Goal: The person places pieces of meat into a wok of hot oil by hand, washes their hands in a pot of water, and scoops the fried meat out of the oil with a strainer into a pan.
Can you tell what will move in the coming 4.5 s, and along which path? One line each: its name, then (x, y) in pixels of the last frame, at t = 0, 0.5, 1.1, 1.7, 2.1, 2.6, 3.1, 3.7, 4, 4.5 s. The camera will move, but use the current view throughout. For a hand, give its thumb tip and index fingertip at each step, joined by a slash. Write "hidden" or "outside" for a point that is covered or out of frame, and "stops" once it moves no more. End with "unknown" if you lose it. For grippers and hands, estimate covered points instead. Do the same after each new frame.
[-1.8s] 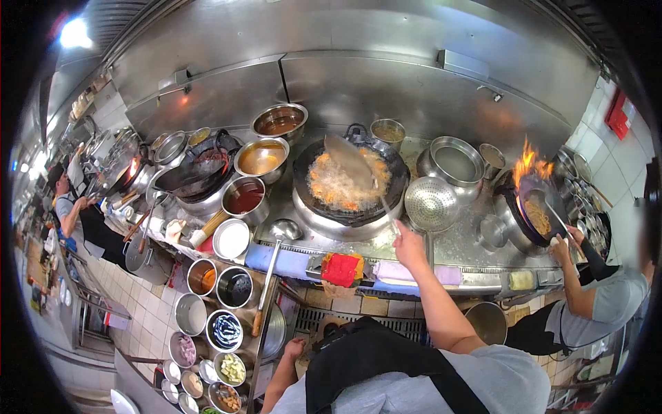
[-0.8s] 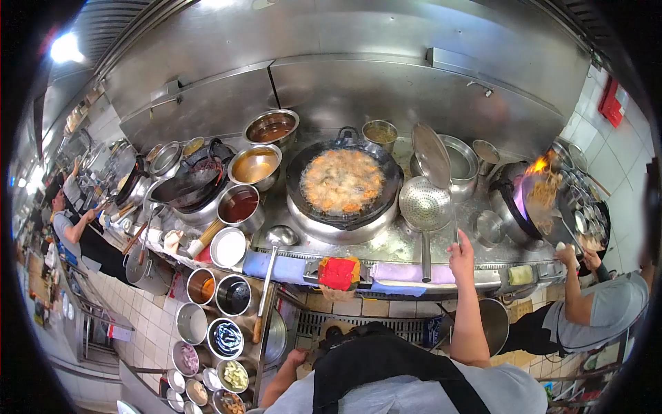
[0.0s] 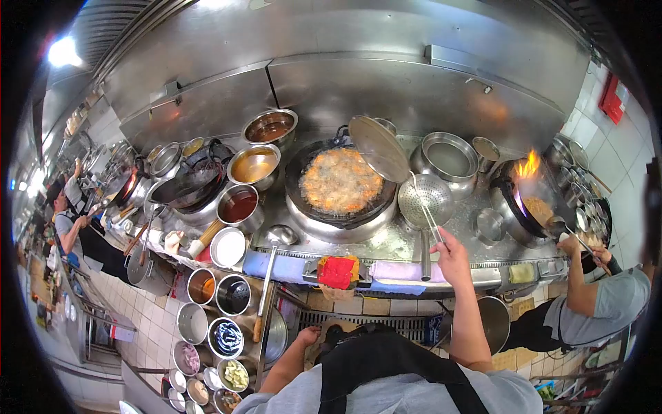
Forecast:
wire mesh strainer: (379, 149) (336, 164) (422, 150) (425, 210) stops
orange cloth: (337, 294) (337, 294) (337, 294) (337, 294) (337, 294) (330, 312) (335, 314) (342, 308) (337, 309) (332, 311)
left hand: (321, 330)/(320, 327) (308, 350)/(308, 349) (310, 348)/(311, 349) (322, 327)/(321, 323) (315, 294)/(313, 289) (321, 339)/(316, 333) (340, 351)/(337, 344) (351, 350)/(349, 346) (351, 350)/(348, 347) (329, 345)/(325, 343)
right hand: (441, 243)/(440, 228) (388, 220)/(385, 208) (447, 239)/(451, 225) (440, 285)/(446, 274) (427, 359)/(429, 357) (410, 348)/(409, 349) (413, 375)/(412, 375) outside outside (406, 405)/(405, 404)

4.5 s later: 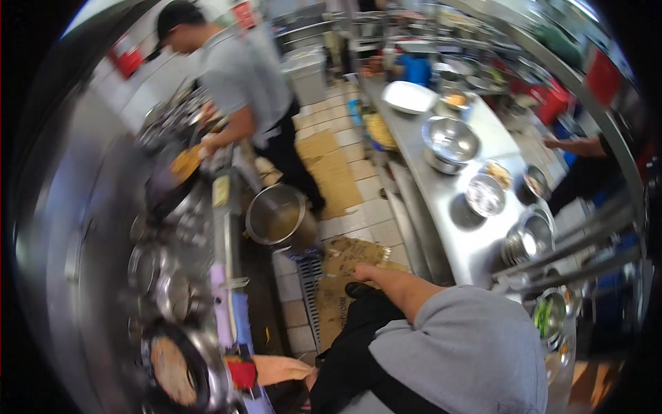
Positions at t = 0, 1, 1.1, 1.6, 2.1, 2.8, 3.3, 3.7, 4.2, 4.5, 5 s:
wire mesh strainer: (178, 294) (178, 294) (178, 294) (178, 294) (178, 294) (145, 288) (124, 327) (129, 333) (130, 333) (132, 333) (171, 367)
orange cloth: (280, 369) (287, 375) (288, 374) (266, 368) (266, 368) (266, 368) (266, 368) (266, 368) (266, 368) hidden hidden
fried meat pieces: (173, 371) (173, 371) (173, 371) (173, 371) (173, 371) (173, 371) (173, 371) (173, 371) (173, 371) (173, 371) (182, 383)
left hand: (311, 367)/(312, 369) (318, 387)/(328, 390) (324, 384)/(328, 388) (333, 388)/(332, 392) (341, 394)/(342, 394) (313, 382)/(316, 380) (313, 394)/(315, 392) (338, 391)/(337, 392) (320, 392)/(323, 390) (323, 393)/(324, 390) (346, 388)/(346, 385)
right hand: (356, 274)/(358, 273) (324, 310)/(328, 309) (329, 306)/(333, 306) (333, 303)/(336, 304) (254, 275)/(258, 279) (183, 272)/(172, 270) (155, 313)/(152, 313) (149, 317)/(146, 315) (146, 315)/(142, 314) (142, 312)/(137, 313) (174, 345)/(174, 347)

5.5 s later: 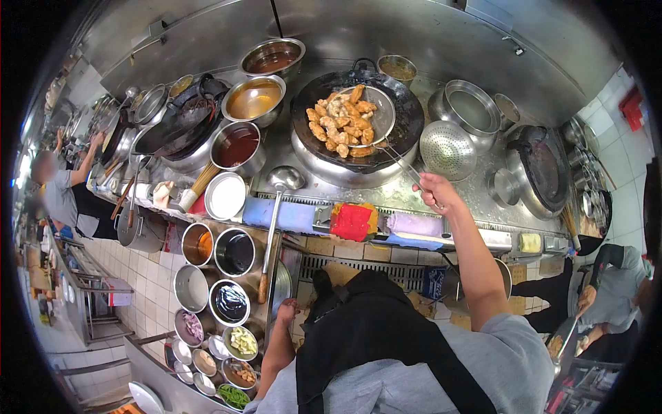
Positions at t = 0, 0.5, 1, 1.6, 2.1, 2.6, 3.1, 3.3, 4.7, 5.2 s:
wire mesh strainer: (362, 116) (370, 111) (465, 119) (495, 139) (455, 87) (415, 72) (394, 114) (365, 121) (479, 133) (483, 132)
fried meat pieces: (343, 122) (360, 111) (454, 117) (445, 155) (445, 155) (445, 155) (445, 155) (445, 155) (462, 140) (449, 153)
left hand: (294, 298)/(295, 296) (295, 299)/(297, 296) (300, 291)/(301, 291) (299, 283)/(301, 283) (298, 289)/(300, 287) (299, 300)/(300, 300) (295, 298)/(297, 297) (293, 306)/(294, 303) (306, 282)/(306, 283) (304, 286)/(304, 286)
right hand: (422, 178)/(416, 175) (425, 186)/(421, 181) (485, 210)/(483, 203) (493, 222)/(495, 217) (484, 190)/(481, 181) (470, 138)/(467, 132) (453, 154)/(449, 156) (421, 168)/(419, 169) (494, 216)/(491, 209) (493, 213)/(497, 206)

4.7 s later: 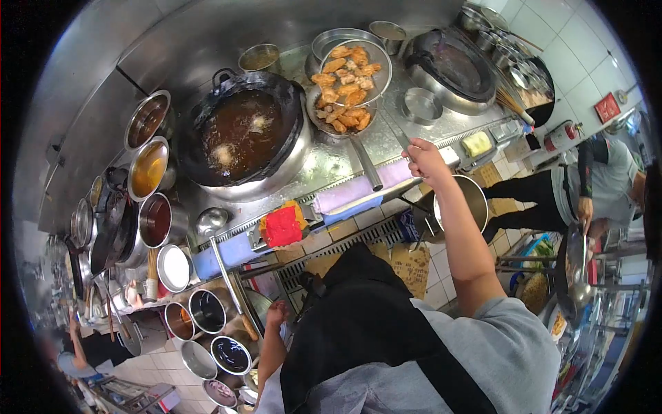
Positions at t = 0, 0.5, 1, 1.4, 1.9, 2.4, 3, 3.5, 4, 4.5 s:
wire mesh strainer: (355, 72) (362, 68) (274, 51) (250, 71) (219, 129) (244, 110) (380, 60) (297, 17) (351, 42) (364, 32)
perforated steel pan with long handle: (340, 108) (340, 108) (340, 108) (340, 108) (340, 108) (340, 108) (340, 108) (340, 108) (343, 111) (345, 128)
fried meat pieces: (345, 88) (342, 107) (342, 107) (342, 107) (342, 107) (342, 107) (342, 107) (342, 107) (349, 108) (347, 126)
left hand: (283, 299)/(284, 299) (283, 303)/(285, 302) (283, 306)/(285, 304) (288, 314)/(289, 312) (291, 316)/(292, 314) (288, 300)/(291, 300) (308, 271)/(307, 271) (373, 182)/(378, 184) (369, 157)/(376, 161) (349, 182)/(346, 184)
right hand: (410, 146)/(403, 141) (409, 142)/(411, 133) (367, 122)/(359, 115) (334, 93)/(331, 88) (294, 147)/(289, 144) (343, 159)/(335, 155) (424, 134)/(423, 125) (341, 73)/(338, 63) (368, 122)/(368, 112) (407, 138)/(409, 121)

